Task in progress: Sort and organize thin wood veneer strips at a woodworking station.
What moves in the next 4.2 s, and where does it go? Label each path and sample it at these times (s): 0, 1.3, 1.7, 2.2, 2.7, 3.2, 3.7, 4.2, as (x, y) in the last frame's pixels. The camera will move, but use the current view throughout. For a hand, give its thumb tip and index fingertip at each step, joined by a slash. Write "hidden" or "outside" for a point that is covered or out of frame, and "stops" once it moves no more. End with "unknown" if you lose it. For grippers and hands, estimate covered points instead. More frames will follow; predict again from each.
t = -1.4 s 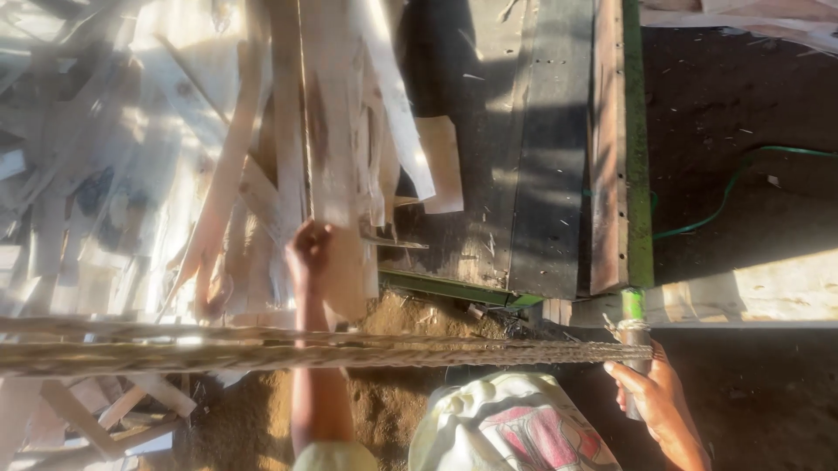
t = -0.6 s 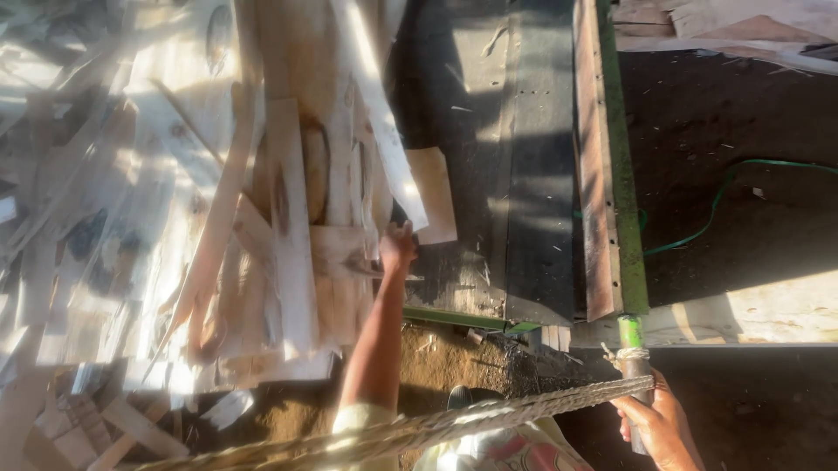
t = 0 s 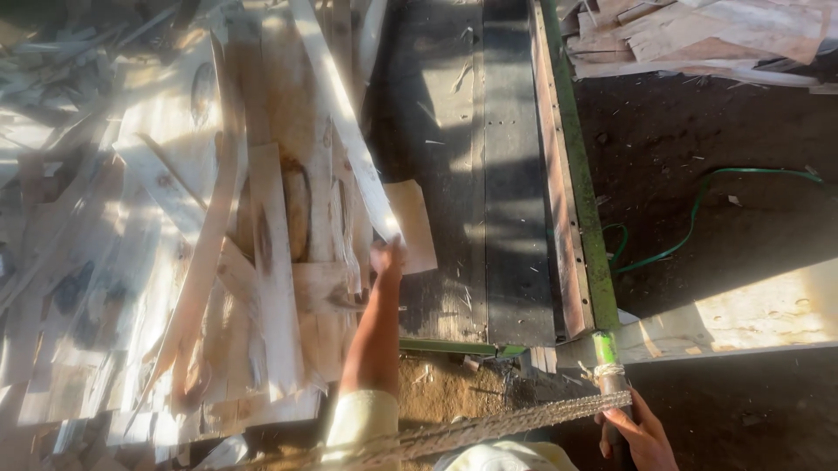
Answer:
long pale veneer strip: (347, 124) (358, 137) (358, 145) (397, 193) (408, 244) (301, 246) (333, 248) (319, 248)
green cutter blade lever: (579, 209) (564, 199) (564, 199) (564, 199) (564, 199) (564, 199) (572, 222) (547, 232)
left hand: (396, 229)/(374, 230) (399, 226)/(398, 232) (391, 207)/(388, 210) (439, 294)/(439, 292) (430, 261)/(431, 257) (387, 252)/(385, 249) (418, 248)/(414, 246) (413, 248)/(409, 245)
right hand: (609, 405)/(609, 385) (456, 320)/(456, 309) (457, 326)/(458, 319) (493, 321)/(486, 301) (555, 402)/(540, 389) (648, 379)/(623, 361) (589, 411)/(609, 346) (554, 406)/(569, 371)

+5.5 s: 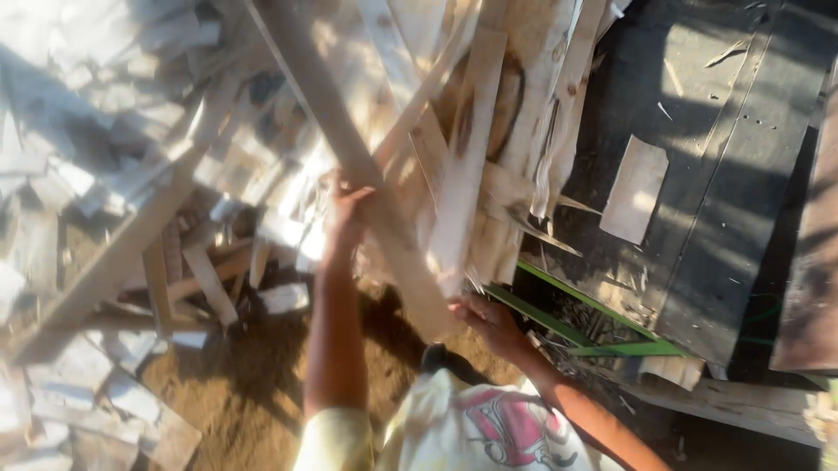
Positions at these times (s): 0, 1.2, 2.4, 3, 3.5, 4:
long pale veneer strip: (347, 150) (253, 119) stops
tan veneer strip: hidden (514, 114) (601, 161) (552, 218) (609, 241) (605, 238)
long curved pinkish veneer strip: (419, 105) (446, 87) (696, 64) stops
left hand: (370, 189)/(349, 164) (446, 219)/(445, 213) (591, 151)/(566, 151) (484, 130)/(480, 119) (591, 235)/(587, 232) (599, 237)/(594, 233)
right hand: (460, 310)/(456, 304) (497, 205)/(498, 194) (613, 362)/(622, 332) (699, 380)/(713, 365) outside/(789, 409) (746, 422)/(780, 393)

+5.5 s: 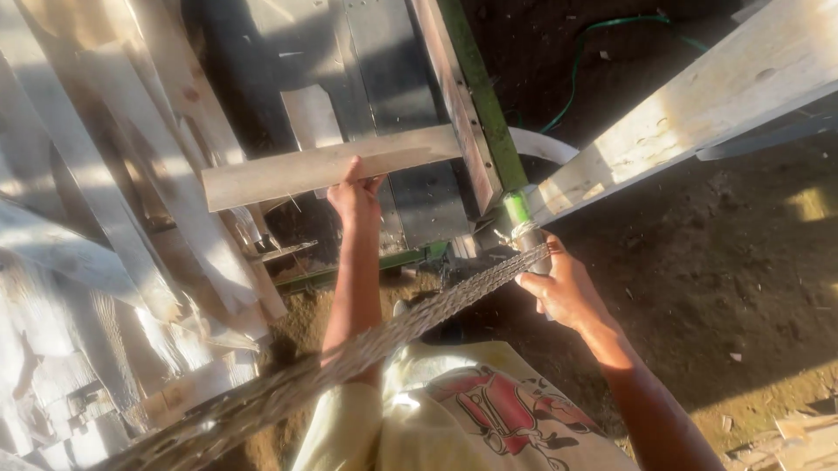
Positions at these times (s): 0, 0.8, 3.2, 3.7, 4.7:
green cutter blade lever: (474, 118) (472, 138) (409, 133) (413, 118) (416, 122)
tan veneer strip: (340, 165) (331, 217) (235, 259) stops
veneer strip with curled orange end: hidden hidden (487, 198) (503, 183) (547, 81)
left hand: (357, 162)/(355, 159) (329, 216)/(318, 203) (469, 192)/(453, 174) (450, 163)/(440, 124) (474, 196)/(468, 165)
right hand: (517, 280)/(527, 245) (506, 290)/(515, 259) (480, 233)/(474, 215) (480, 214)/(482, 204) (527, 70)/(523, 69)

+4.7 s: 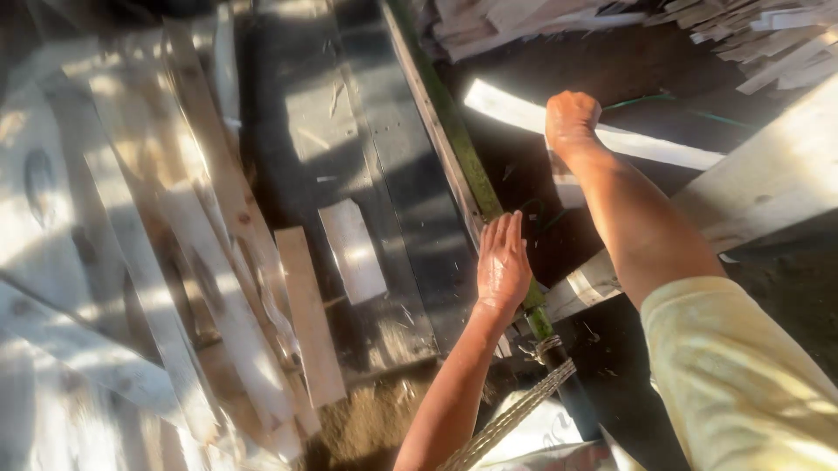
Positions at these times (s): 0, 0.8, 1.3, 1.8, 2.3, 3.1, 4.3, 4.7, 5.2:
green cutter blade lever: (465, 170) (464, 225) (464, 225) (464, 225) (464, 225) (464, 225) (464, 225) (479, 216) (480, 219)
veneer strip with curled orange end: (589, 131) (259, 287) (259, 287) (279, 256) (320, 272) (379, 297) (302, 304) (337, 261) (336, 251)
dark-streaked veneer offcut: (566, 177) (253, 276) (204, 275) stops
left hand: (520, 241)/(514, 211) (332, 293)/(338, 288) (326, 320)/(329, 323) (364, 347)/(346, 345) (398, 375)/(397, 364) (388, 433)/(398, 409) (287, 323)/(283, 319) (300, 285)/(299, 278) (293, 282)/(287, 276)
right hand: (563, 123)/(560, 121) (397, 302)/(373, 288) (488, 258)/(481, 241) (547, 326)/(544, 321) (428, 353)/(419, 343) (436, 334)/(425, 323) (541, 333)/(514, 349) (573, 403)/(575, 353) (530, 384)/(539, 361)

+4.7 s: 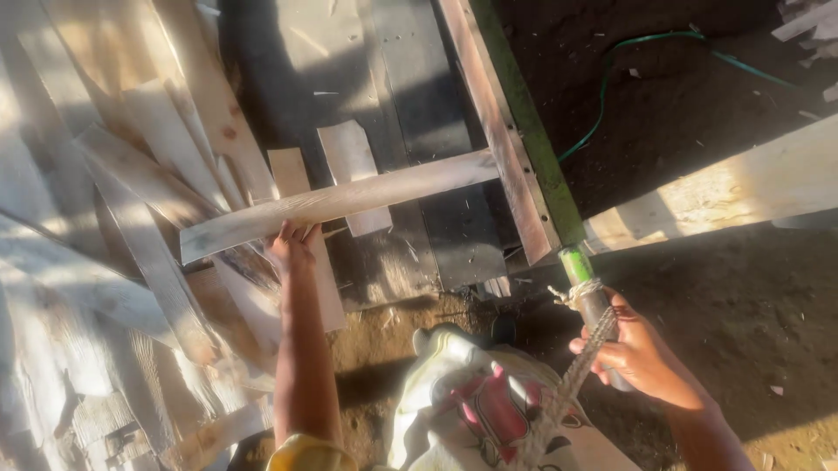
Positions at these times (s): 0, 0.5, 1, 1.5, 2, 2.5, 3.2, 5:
green cutter blade lever: (517, 150) (492, 150) (509, 140) (517, 137) (525, 164) stops
veneer strip with curled orange end: (340, 201) (342, 191) (367, 250) (431, 250) (389, 338) (339, 356) (340, 369) outside
left hand: (285, 219)/(283, 211) (277, 217)/(270, 210) (327, 187)/(325, 189) (398, 264)/(398, 248) (310, 322)/(327, 314) (258, 326)/(274, 318) (271, 322)/(287, 300) (209, 323)/(224, 299)
right hand: (581, 343)/(583, 294) (526, 318)/(536, 296) (559, 321)/(560, 299) (552, 323)/(557, 292) (539, 301)/(546, 278) (431, 299)/(440, 274) (378, 265)/(386, 213) (403, 280)/(400, 283)

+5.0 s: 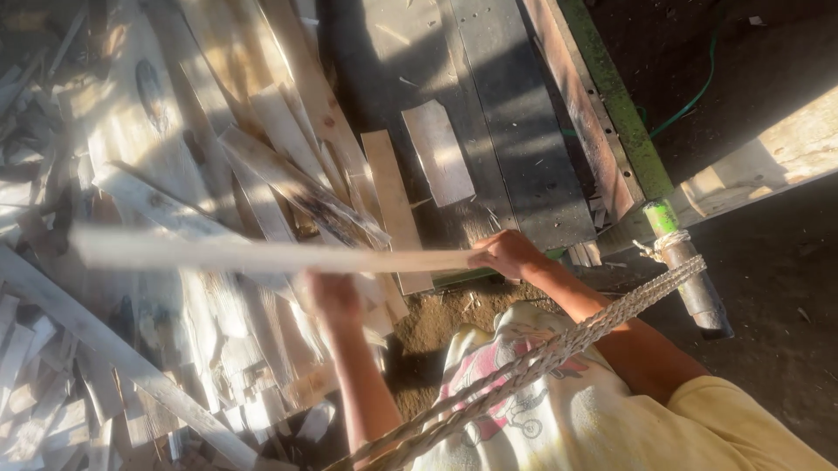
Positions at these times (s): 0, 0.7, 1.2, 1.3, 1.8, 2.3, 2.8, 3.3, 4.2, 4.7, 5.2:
veneer strip with curled orange end: (288, 258) (393, 197) (420, 248) (416, 251) (452, 263) (441, 266) (415, 260) (417, 210) (400, 244) (379, 265) (367, 238)
left hand: (311, 271)/(323, 255) (446, 230)/(430, 216) (430, 252)/(424, 239) (429, 256)/(429, 242) (418, 255)/(431, 251) (409, 261)/(422, 251) (400, 258)/(409, 256) (437, 222)/(440, 229) (411, 243)/(402, 228) (365, 248)/(343, 232) (383, 238)/(367, 223)
right hand: (475, 249)/(472, 253) (524, 277)/(529, 276) (585, 285)/(598, 260) (591, 274)/(585, 275) (605, 274)/(592, 271) (587, 304)/(578, 298) (580, 326)/(569, 324) (538, 340)/(528, 332) (529, 288)/(517, 278) (475, 226)/(487, 191) (437, 205)/(452, 169)

